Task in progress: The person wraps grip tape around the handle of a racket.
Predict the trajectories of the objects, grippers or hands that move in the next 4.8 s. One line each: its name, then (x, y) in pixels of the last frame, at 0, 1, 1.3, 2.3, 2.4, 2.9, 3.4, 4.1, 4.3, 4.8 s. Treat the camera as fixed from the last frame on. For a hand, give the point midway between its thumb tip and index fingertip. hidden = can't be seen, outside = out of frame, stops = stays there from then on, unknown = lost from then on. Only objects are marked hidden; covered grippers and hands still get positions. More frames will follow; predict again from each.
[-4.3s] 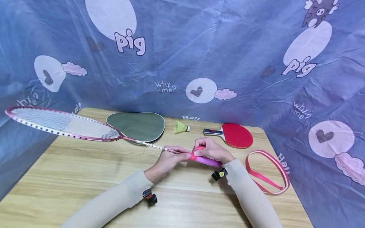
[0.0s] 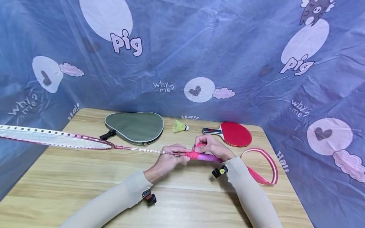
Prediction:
pink and white badminton racket: (116, 147) (118, 131) (119, 129) (121, 130) (120, 130) (119, 134) (119, 137) (119, 134) (118, 136) (118, 137)

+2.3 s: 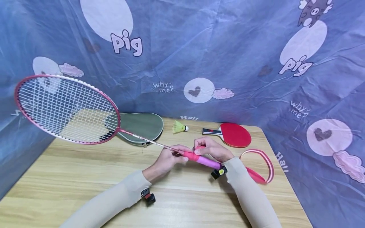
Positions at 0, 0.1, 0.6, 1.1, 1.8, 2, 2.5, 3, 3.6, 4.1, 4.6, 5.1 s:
pink and white badminton racket: (120, 130) (120, 130) (118, 134) (118, 137) (119, 134) (117, 136) (118, 137) (114, 140) (115, 139) (114, 135) stops

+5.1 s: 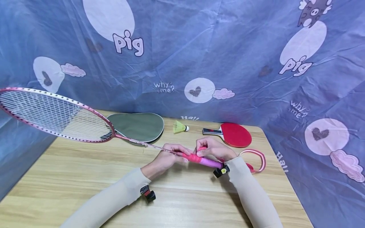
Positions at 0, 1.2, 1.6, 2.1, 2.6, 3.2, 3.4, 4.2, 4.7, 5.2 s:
pink and white badminton racket: (116, 135) (117, 131) (116, 133) (114, 138) (118, 128) (117, 114) (122, 112) (120, 108) (121, 114) (124, 123)
pink grip tape: (196, 157) (197, 154) (197, 156) (198, 155) (197, 151) (191, 151) (191, 152) (190, 152) (192, 152) (196, 156)
left hand: (192, 159) (191, 153) (193, 156) (192, 156) (190, 148) (187, 147) (187, 148) (185, 147) (189, 149) (193, 154)

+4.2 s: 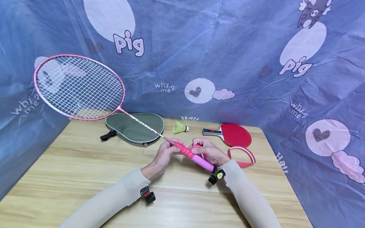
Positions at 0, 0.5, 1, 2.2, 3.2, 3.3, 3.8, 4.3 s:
pink and white badminton racket: (120, 108) (121, 114) (124, 123) (132, 124) (134, 132) stops
pink grip tape: (190, 153) (191, 153) (196, 156) (204, 160) (212, 162) (213, 161) stops
left hand: (185, 148) (188, 149) (193, 155) (201, 154) (212, 163) (213, 162) (215, 158) (219, 162)
right hand: (198, 152) (199, 154) (204, 156) (215, 160) (221, 161) stops

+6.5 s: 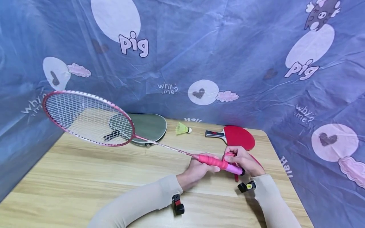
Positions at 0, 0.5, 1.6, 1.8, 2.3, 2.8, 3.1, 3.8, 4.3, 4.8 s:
pink and white badminton racket: (135, 136) (134, 135) (132, 134) (133, 138) (137, 127) (140, 115) (136, 125) (131, 134) (137, 121) (132, 125)
pink grip tape: (219, 163) (219, 165) (219, 162) (219, 163) (219, 162) (219, 155) (220, 158) stops
left hand: (224, 166) (225, 168) (224, 164) (223, 166) (223, 163) (220, 153) (219, 155) stops
right hand: (230, 160) (231, 163) (230, 159) (229, 159) (228, 159) (230, 151) (229, 152) (229, 156) stops

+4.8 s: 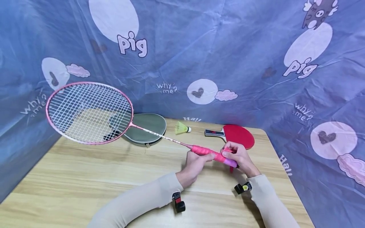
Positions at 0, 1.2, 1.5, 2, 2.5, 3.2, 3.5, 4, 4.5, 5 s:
pink and white badminton racket: (132, 124) (130, 134) (129, 133) (133, 128) (134, 125) (132, 121) (129, 125) (137, 116) (136, 127) (136, 125)
left hand: (218, 156) (221, 157) (219, 154) (219, 160) (219, 161) (217, 153) (216, 153) (215, 158) (218, 164) (217, 161)
right hand: (228, 154) (232, 156) (230, 157) (229, 160) (231, 162) (229, 158) (229, 159) (228, 166) (235, 165) (235, 164)

